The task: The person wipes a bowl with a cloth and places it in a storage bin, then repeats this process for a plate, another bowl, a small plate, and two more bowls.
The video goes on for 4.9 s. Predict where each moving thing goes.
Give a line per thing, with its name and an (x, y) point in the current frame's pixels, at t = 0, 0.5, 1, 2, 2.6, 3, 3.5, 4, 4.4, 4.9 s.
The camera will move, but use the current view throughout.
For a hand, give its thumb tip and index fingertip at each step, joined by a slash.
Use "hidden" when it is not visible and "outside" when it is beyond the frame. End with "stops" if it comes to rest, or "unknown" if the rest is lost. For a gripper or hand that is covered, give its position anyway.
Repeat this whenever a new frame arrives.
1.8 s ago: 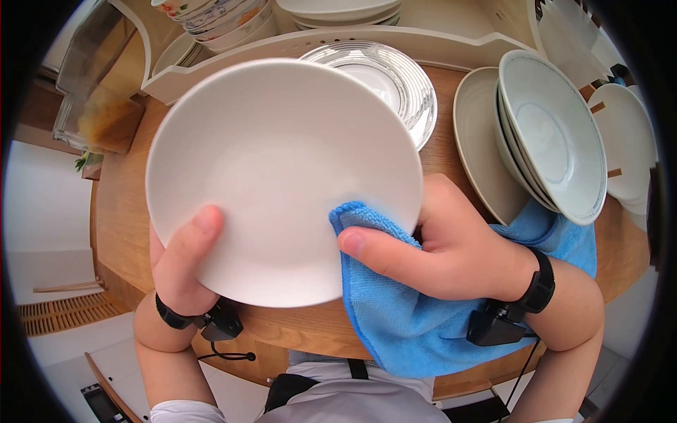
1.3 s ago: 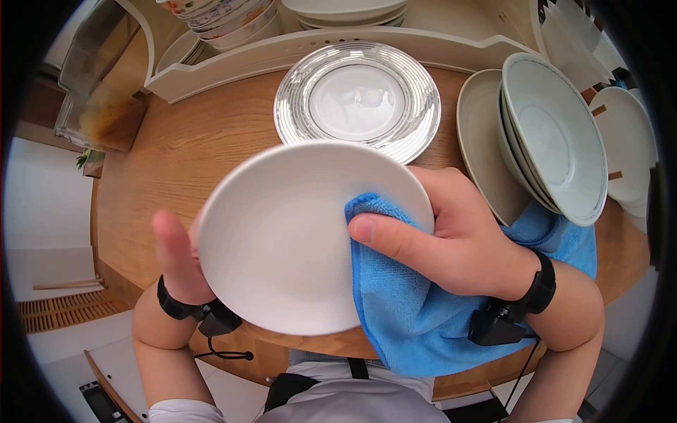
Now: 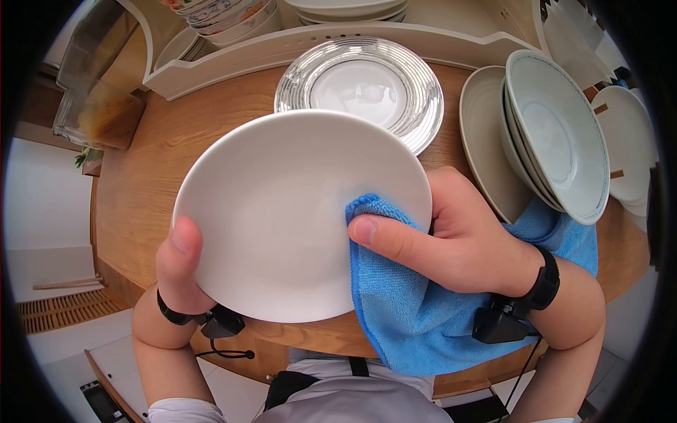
plain white shallow dish: (301, 215) (302, 216) (303, 223) (304, 224) (318, 250) (300, 222) (315, 247) (316, 246) (322, 249) (325, 249)
blue cloth: (444, 318) (445, 317) (441, 317) (442, 317) (445, 315) (443, 316) (446, 318) (450, 317) (458, 320) (462, 316)
left hand: (181, 220)/(250, 166) (199, 228)/(257, 167) (230, 251)/(262, 178) (225, 258)/(258, 180) (252, 258)/(287, 219) (158, 229)/(232, 181) (245, 271)/(268, 198) (225, 259)/(262, 196) (228, 261)/(279, 201) (234, 266)/(275, 195)

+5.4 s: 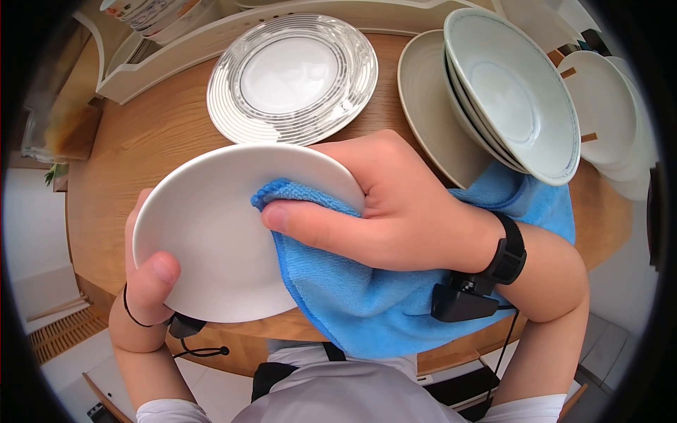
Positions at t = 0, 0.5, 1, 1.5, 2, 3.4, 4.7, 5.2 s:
plain white shallow dish: (246, 233) (249, 235) (250, 236) (248, 239) (248, 239) (248, 239) (220, 216) (217, 215)
blue cloth: (400, 298) (400, 297) (398, 297) (395, 298) (393, 298) (392, 298) (382, 307) (385, 306)
left hand: (166, 255)/(195, 191) (179, 263)/(196, 198) (188, 269)/(200, 196) (198, 271)/(217, 196) (200, 275)/(224, 202) (202, 273)/(204, 203) (114, 200)/(196, 158) (154, 242)/(200, 159)
right hand: (290, 225)/(274, 196) (288, 228)/(273, 193) (286, 229)/(268, 192) (289, 231)/(271, 199) (286, 235)/(272, 200) (286, 234)/(271, 199) (279, 201)/(280, 179) (280, 186)/(272, 164)

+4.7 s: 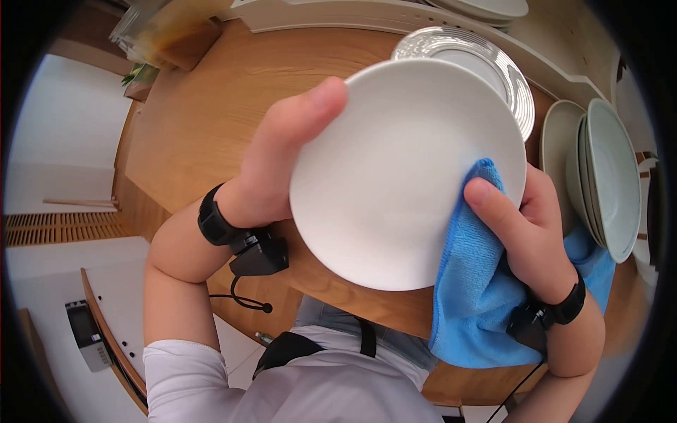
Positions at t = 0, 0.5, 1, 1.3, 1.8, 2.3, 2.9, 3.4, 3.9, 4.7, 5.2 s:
plain white shallow dish: (407, 174) (415, 173) (410, 204) (407, 210) (357, 115) (359, 132) (394, 148) (399, 151) (415, 165) outside outside
blue cloth: (490, 307) (498, 304) (502, 310) (505, 309) stops
left hand: (312, 99)/(386, 110) (361, 167)/(407, 114) (341, 103)/(408, 124) (375, 160)/(408, 131) (264, 73)/(308, 67) (260, 79)/(303, 66) (282, 75)/(362, 92) (318, 94)/(377, 91) (284, 45)/(384, 69) (380, 77)/(379, 63) (382, 78)/(379, 62)
right hand: (474, 187)/(454, 168) (488, 175)/(462, 153) (478, 214)/(454, 193) (473, 211)/(451, 180) (461, 241)/(441, 183) (515, 204)/(490, 171) (514, 176)/(496, 159) (504, 167)/(489, 141) (544, 159)/(514, 129) unknown

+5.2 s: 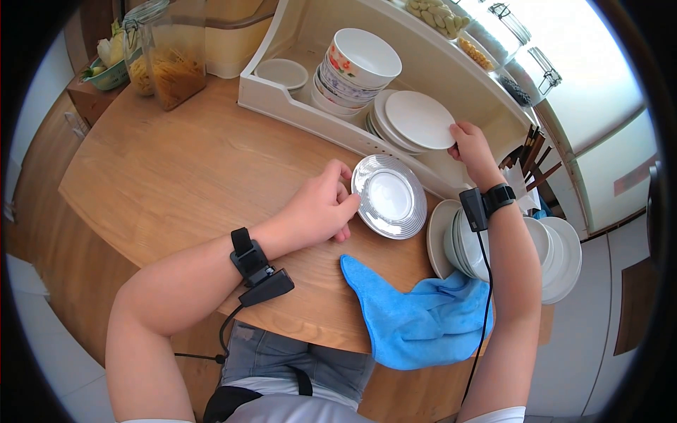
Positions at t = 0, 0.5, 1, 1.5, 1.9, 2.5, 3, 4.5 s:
silver-striped plate: (388, 196) (388, 196) (388, 196) (388, 196) (387, 197) (366, 196) (365, 217) (347, 303)
left hand: (358, 199)/(351, 183) (358, 199)/(352, 184) (360, 200)/(353, 183) (360, 189)/(355, 182) (380, 193)/(360, 195) (363, 168)/(364, 174) (368, 183)/(379, 182) (377, 258)/(380, 265)
right hand: (452, 124)/(445, 134) (441, 127)/(438, 132) (437, 127)/(439, 136) (443, 187)/(440, 188) (381, 291)/(391, 276) (384, 285)/(391, 277) (385, 293)/(387, 278) (393, 282)/(404, 269)

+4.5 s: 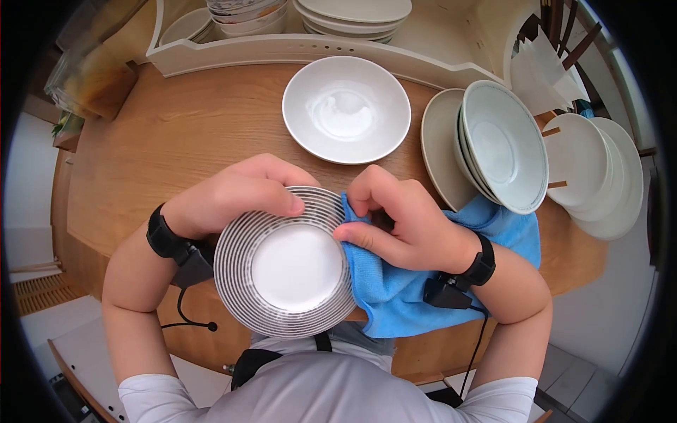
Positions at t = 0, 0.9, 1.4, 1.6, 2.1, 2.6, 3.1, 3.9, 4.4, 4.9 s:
blue cloth: (416, 286) (425, 278) (436, 277) (444, 279) (432, 274) (437, 274) (428, 273) (429, 269) (430, 267) (428, 261)
silver-striped plate: (294, 264) (300, 241) (302, 190) (311, 192) (312, 223) (307, 169) (319, 202) (320, 169) (322, 208) (323, 177)
left hand: (298, 201)/(325, 205) (262, 154)/(322, 155) (254, 155)/(294, 106) (266, 161)/(297, 111) (282, 220)/(309, 170) (255, 162)/(287, 137) (289, 174)/(320, 151) (285, 167)/(315, 152) (265, 178)/(305, 171) (274, 187)/(304, 148)
right hand: (345, 232)/(365, 207) (366, 191)/(339, 184) (380, 166)/(346, 173) (382, 168)/(352, 183) (369, 183)/(353, 199) (386, 162)/(360, 182) (383, 157)/(356, 180) (386, 151)/(362, 176) (383, 161)/(354, 178) (387, 150)/(365, 180)

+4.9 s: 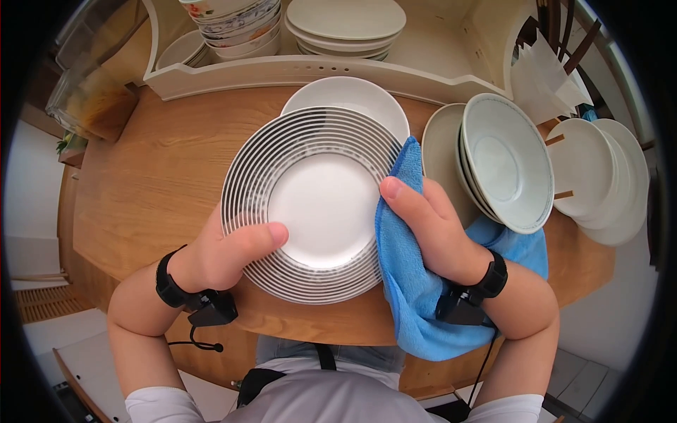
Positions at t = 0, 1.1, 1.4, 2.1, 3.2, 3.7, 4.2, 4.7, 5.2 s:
silver-striped plate: (320, 207) (308, 250) (316, 260) (318, 267) (297, 192) (302, 184) (313, 186) (316, 180) (308, 171)
left hand: (269, 224)/(300, 179) (206, 167)/(297, 182) (287, 222)/(322, 219) (272, 224)/(323, 205) (202, 170)/(264, 162) (225, 168)/(282, 144) (278, 196)/(301, 159) (277, 181)/(300, 153) (246, 141)/(292, 144)
right hand: (384, 179)/(363, 210) (371, 197)/(354, 224) (369, 204)/(352, 221) (373, 202)/(353, 220) (369, 220)/(365, 208) (412, 219)/(386, 208) (386, 188)/(364, 174) (390, 178)/(368, 172) (383, 185)/(366, 162)

